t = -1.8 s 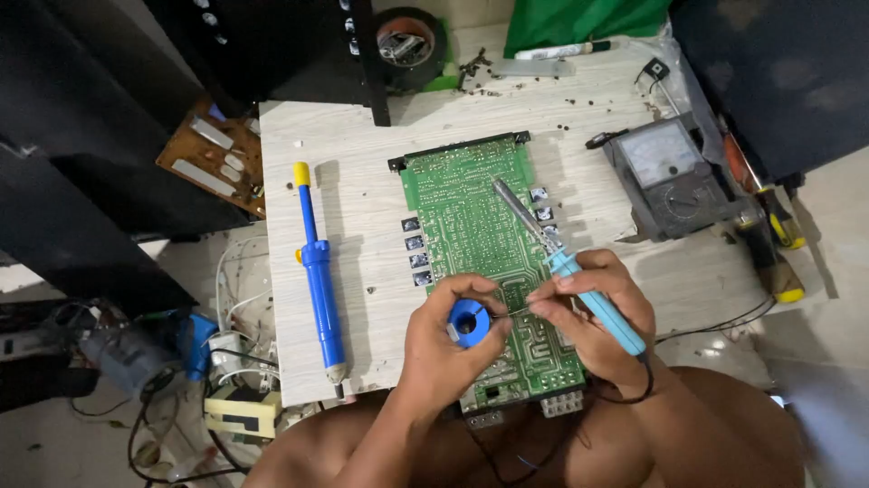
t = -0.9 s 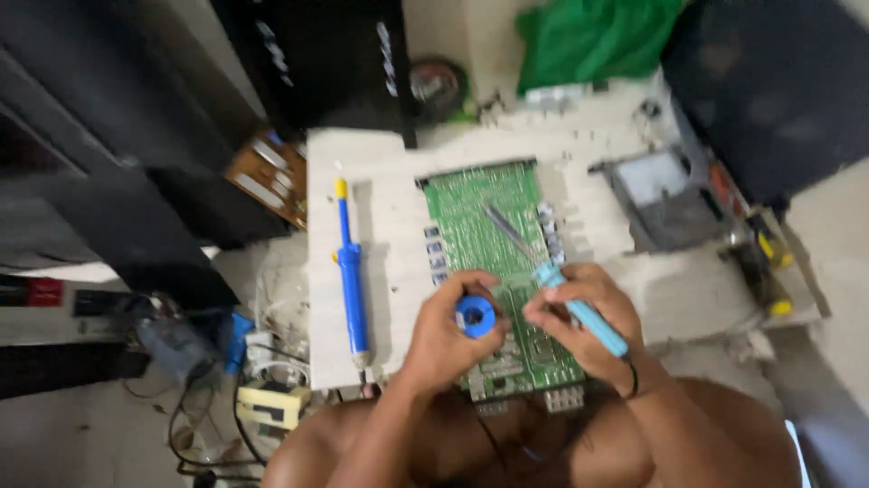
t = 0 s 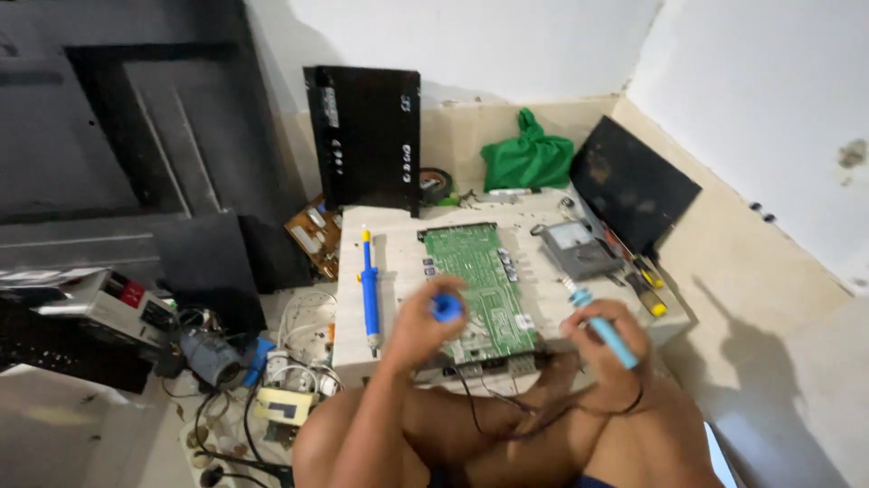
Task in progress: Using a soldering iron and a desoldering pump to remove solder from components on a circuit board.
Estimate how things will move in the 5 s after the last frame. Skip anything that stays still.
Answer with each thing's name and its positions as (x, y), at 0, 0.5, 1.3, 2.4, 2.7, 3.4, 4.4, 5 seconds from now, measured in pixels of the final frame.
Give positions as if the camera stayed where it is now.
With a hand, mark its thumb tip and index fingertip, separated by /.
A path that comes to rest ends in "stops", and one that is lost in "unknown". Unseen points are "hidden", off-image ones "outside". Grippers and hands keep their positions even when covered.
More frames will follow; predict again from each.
light blue soldering iron: (581, 300) (634, 315) (555, 318) (552, 337) (553, 342) (567, 380) (554, 373) (543, 358)
blue spool of solder wire: (447, 308) (384, 299) (428, 313) (431, 307) stops
left hand: (465, 324)/(465, 286) (407, 298)/(391, 282) (444, 311)/(434, 300) (446, 307)/(439, 292) stops
right hand: (567, 332)/(582, 314) (647, 332)/(651, 317) (567, 324)/(567, 313) (565, 350)/(564, 330) (573, 359)/(558, 333) (586, 371)/(567, 383) (582, 388)/(568, 367) (567, 373)/(555, 350)

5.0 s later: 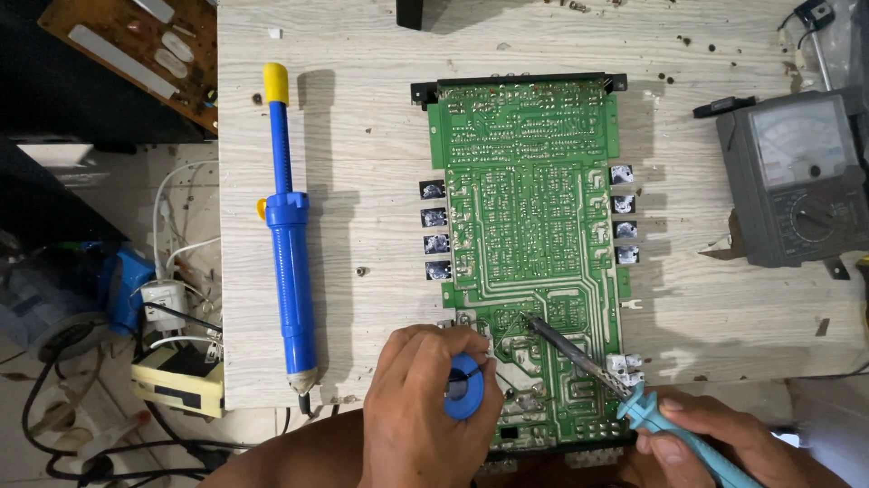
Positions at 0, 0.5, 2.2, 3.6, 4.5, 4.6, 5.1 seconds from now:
light blue soldering iron: (639, 408) (638, 409) (631, 410) (634, 406) (632, 406) (639, 404) (656, 395)
right hand: (681, 460)/(672, 413) (676, 457)/(661, 429) (662, 448)/(659, 421) (663, 455)/(659, 415) (669, 451)/(660, 423) (675, 438)/(662, 411) (691, 455)/(681, 403)

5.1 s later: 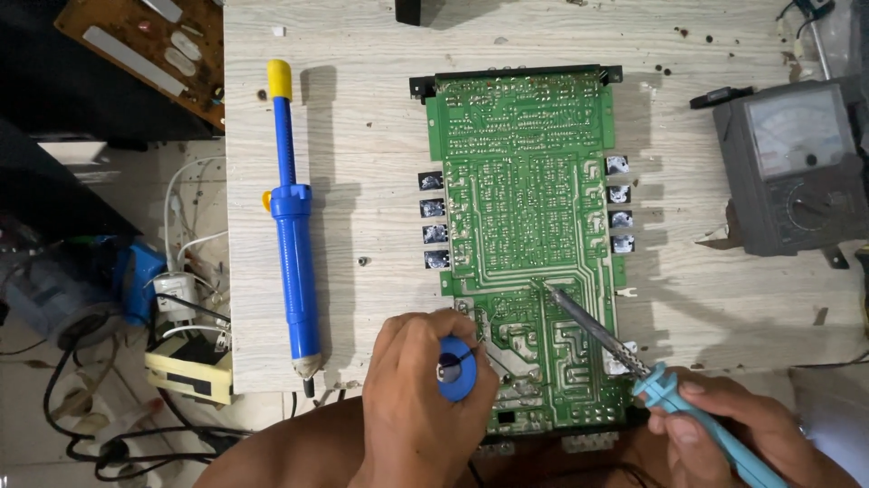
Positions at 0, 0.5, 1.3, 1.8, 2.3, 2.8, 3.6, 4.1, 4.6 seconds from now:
light blue soldering iron: (657, 386) (645, 392) (618, 398) (611, 391) (609, 393) (609, 394) (606, 392) (645, 393) (848, 395)
blue spool of solder wire: (454, 369) (453, 367) (456, 377) (456, 371) (455, 373) (460, 370) (460, 371) (454, 367) (421, 363)
left hand: (477, 361)/(461, 330) (476, 361)/(463, 330) (476, 369)/(462, 335) (476, 368)/(463, 334) (477, 370)/(461, 334) (476, 366)/(465, 330) (475, 364)/(464, 328) (476, 358)/(455, 323) (464, 359)/(426, 317)
right hand: (692, 446)/(682, 394) (674, 428)/(686, 396) (639, 422)/(653, 397) (636, 423)/(648, 396) (631, 425)/(643, 399) (630, 426)/(643, 399) (626, 420)/(639, 395) (676, 436)/(678, 398) outside

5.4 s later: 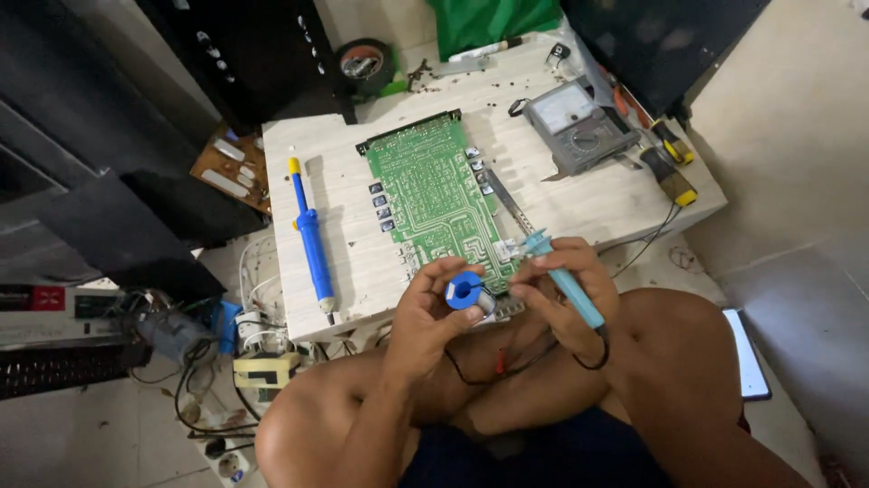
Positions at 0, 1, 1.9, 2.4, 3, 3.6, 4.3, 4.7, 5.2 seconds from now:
light blue soldering iron: (538, 245) (530, 253) (542, 235) (531, 249) (512, 271) (484, 261) stops
blue spool of solder wire: (464, 291) (488, 307) (411, 288) (355, 273) (350, 273) (352, 273) stops
left hand: (477, 316)/(461, 262) (480, 320)/(467, 260) (437, 285)/(426, 264) (378, 262)/(363, 255) stops
right hand: (514, 296)/(541, 265) (517, 303)/(533, 265) (527, 277)/(550, 243) (546, 269)/(548, 242) (534, 305)/(521, 261) (500, 287)/(492, 251) stops

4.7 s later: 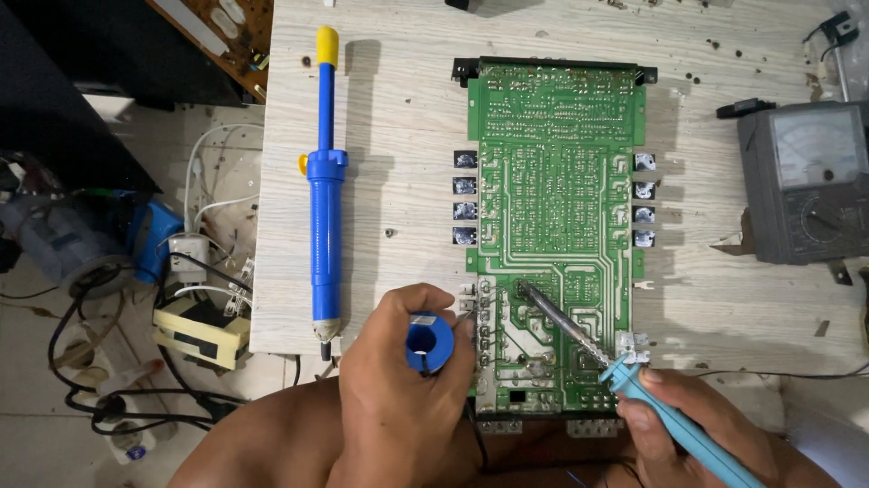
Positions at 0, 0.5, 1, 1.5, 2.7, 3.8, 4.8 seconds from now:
light blue soldering iron: (622, 377) (621, 376) (623, 373) (822, 388) (645, 360) (638, 361) (634, 361)
blue spool of solder wire: (426, 343) (431, 343) (430, 342) (423, 342) (426, 337) (438, 335) (443, 336)
right hand: (636, 430)/(648, 385) (632, 427)/(651, 382) (642, 429)/(657, 381) outside/(868, 416) (677, 398)/(682, 368) (668, 397)/(676, 365) (661, 396)/(671, 363)

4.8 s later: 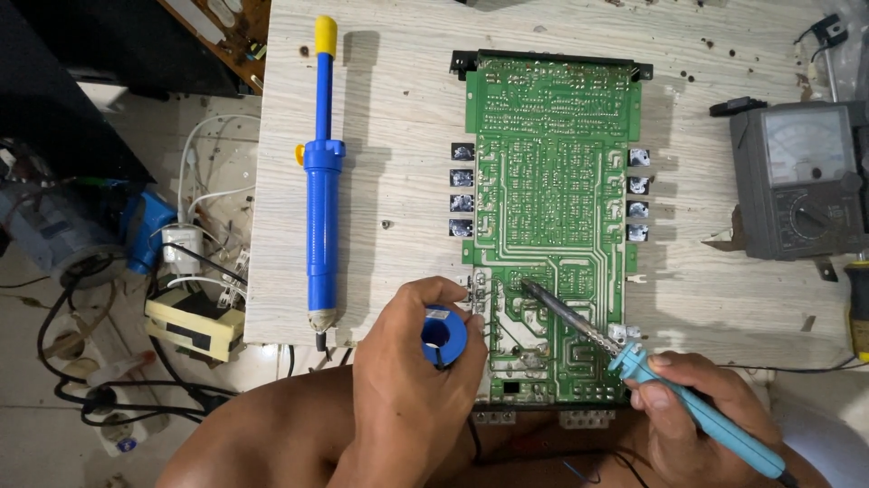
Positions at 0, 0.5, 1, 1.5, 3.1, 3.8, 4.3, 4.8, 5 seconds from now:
light blue soldering iron: (629, 362) (642, 363) (627, 361) (626, 362) (648, 368) (752, 377) (855, 423) (784, 399) (720, 394)
blue spool of solder wire: (441, 336) (439, 335) (445, 334) (449, 335) (453, 336) (446, 337) (438, 336) (469, 345) (478, 349)
left hand: (477, 329)/(456, 294) (475, 325)/(453, 292) (478, 328)/(456, 290) (481, 324)/(458, 288) (486, 327)/(465, 291) (481, 329)/(461, 294) (478, 327)/(454, 293) (502, 341)/(485, 307) (514, 341)/(496, 311)
right hand: (655, 397)/(665, 364) (668, 398)/(675, 365) (652, 398)/(661, 363) (649, 398)/(657, 367) (679, 399)/(689, 372) (785, 389)/(752, 386) (817, 430)/(827, 429) (791, 423)/(782, 415) (766, 424)/(760, 409)

